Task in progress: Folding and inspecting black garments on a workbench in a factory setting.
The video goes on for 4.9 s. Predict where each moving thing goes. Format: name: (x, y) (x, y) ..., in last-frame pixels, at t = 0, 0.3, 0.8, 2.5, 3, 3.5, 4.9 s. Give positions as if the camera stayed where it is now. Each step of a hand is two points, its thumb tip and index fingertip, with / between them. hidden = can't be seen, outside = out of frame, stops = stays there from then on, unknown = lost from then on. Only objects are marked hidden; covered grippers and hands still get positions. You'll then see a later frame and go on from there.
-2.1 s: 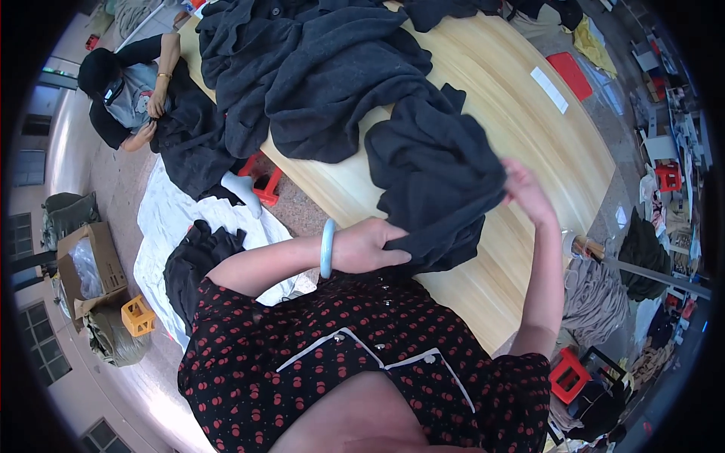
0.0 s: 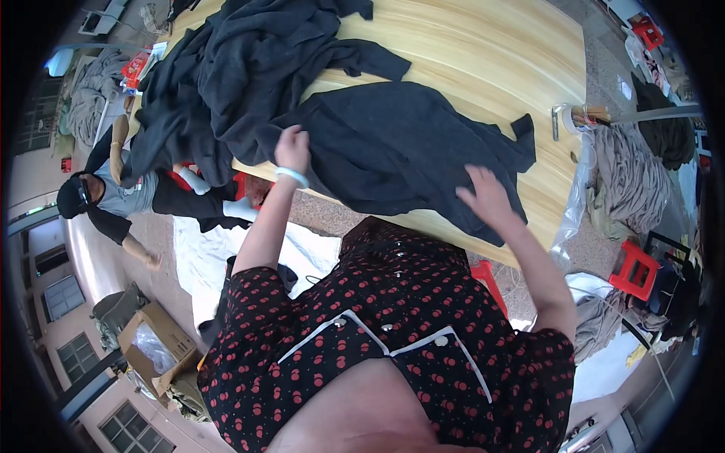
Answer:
black buttoned cardigan: (397, 149) (409, 153) (405, 141) (432, 138) (420, 128) (395, 140) (424, 139)
left hand: (295, 133)/(294, 126) (369, 125)/(378, 118) (328, 92)/(333, 87) (510, 158)/(502, 158) (508, 142)/(499, 141) (505, 165)/(492, 156) (407, 160)/(399, 155)
right hand: (459, 180)/(465, 155) (484, 223)/(489, 209) (499, 174)/(497, 168) (515, 176)/(513, 166) (518, 156)/(522, 146) (512, 165)/(513, 155) (561, 172)/(558, 160)

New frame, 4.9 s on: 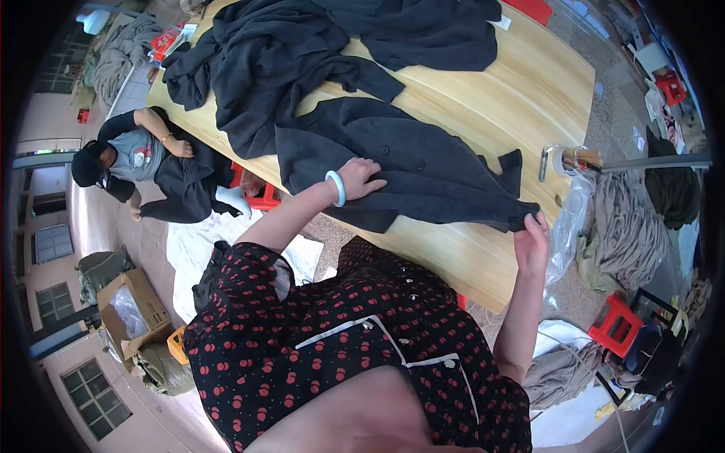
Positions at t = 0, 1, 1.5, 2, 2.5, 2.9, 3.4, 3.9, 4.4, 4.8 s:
black buttoned cardigan: (397, 164) (389, 173) (390, 180) stops
left hand: (383, 181)/(377, 175) (324, 141)/(325, 137) (424, 158)/(426, 148) (439, 184)/(441, 172) (445, 176)/(440, 170) (444, 176)/(442, 172) (444, 175)/(440, 171) (442, 182)/(435, 175) (439, 179)/(437, 176) (436, 177)/(437, 176)
right hand: (528, 217)/(527, 203) (511, 207)/(507, 207) (442, 187)/(448, 173) (435, 192)/(438, 188) (439, 191)/(441, 187) (447, 191)/(448, 185) (445, 192)/(446, 186) (447, 189)/(453, 183) stops

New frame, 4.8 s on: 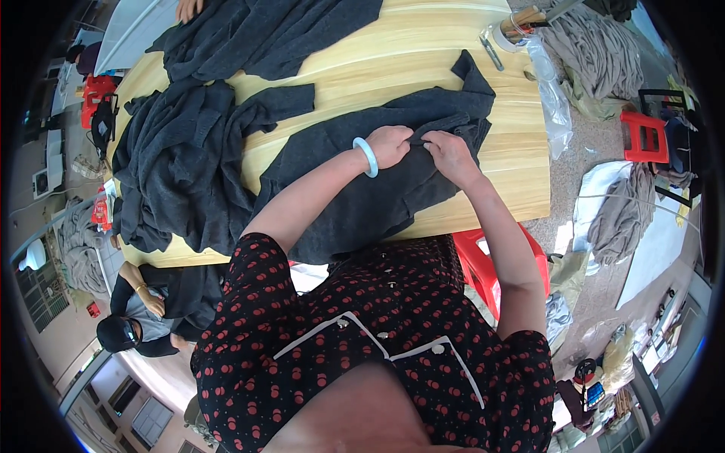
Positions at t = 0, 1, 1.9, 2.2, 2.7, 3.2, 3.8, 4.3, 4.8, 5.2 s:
black buttoned cardigan: (374, 179) (358, 179) (355, 179) (357, 184) (359, 185) (363, 176) (384, 165) (374, 174) (350, 181) (347, 183)
left hand: (407, 143)/(406, 141) (355, 160)/(354, 155) (358, 160)/(360, 163) (362, 171)/(354, 169) (359, 172)/(356, 167) (354, 167)/(351, 160) (455, 124)/(450, 123) (383, 122)/(374, 135) (321, 179)/(321, 171) (327, 173)/(325, 166)
right hand: (429, 144)/(426, 140) (380, 171)/(382, 158) (370, 170)/(367, 163) (372, 168)/(374, 163) (375, 168)/(376, 164) (416, 133)/(416, 127) (468, 132)/(468, 133) (483, 127)/(484, 123) (348, 168)/(340, 159) (344, 179)/(335, 172)

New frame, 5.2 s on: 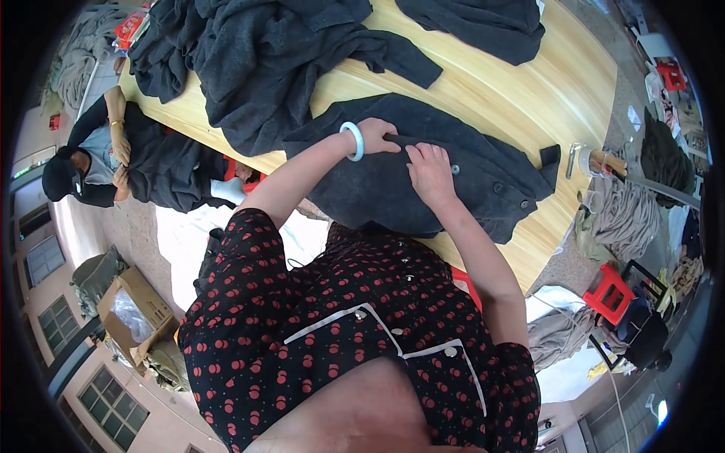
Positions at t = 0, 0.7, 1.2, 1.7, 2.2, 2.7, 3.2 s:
black buttoned cardigan: (408, 168) (413, 166) (412, 169) (413, 169) (411, 169) (376, 258) (203, 324)
left hand: (395, 146)/(394, 138) (406, 156)/(400, 153) (408, 153)/(402, 156) (401, 166)/(399, 160) (402, 174)/(403, 169) (356, 251)/(360, 236) (148, 383)/(147, 379)
right hand: (412, 163)/(410, 152) (412, 171)/(410, 166) (412, 166)/(417, 160) (415, 166)/(418, 163) (420, 174)/(420, 167) (447, 163)/(455, 141) (387, 170)/(387, 152)

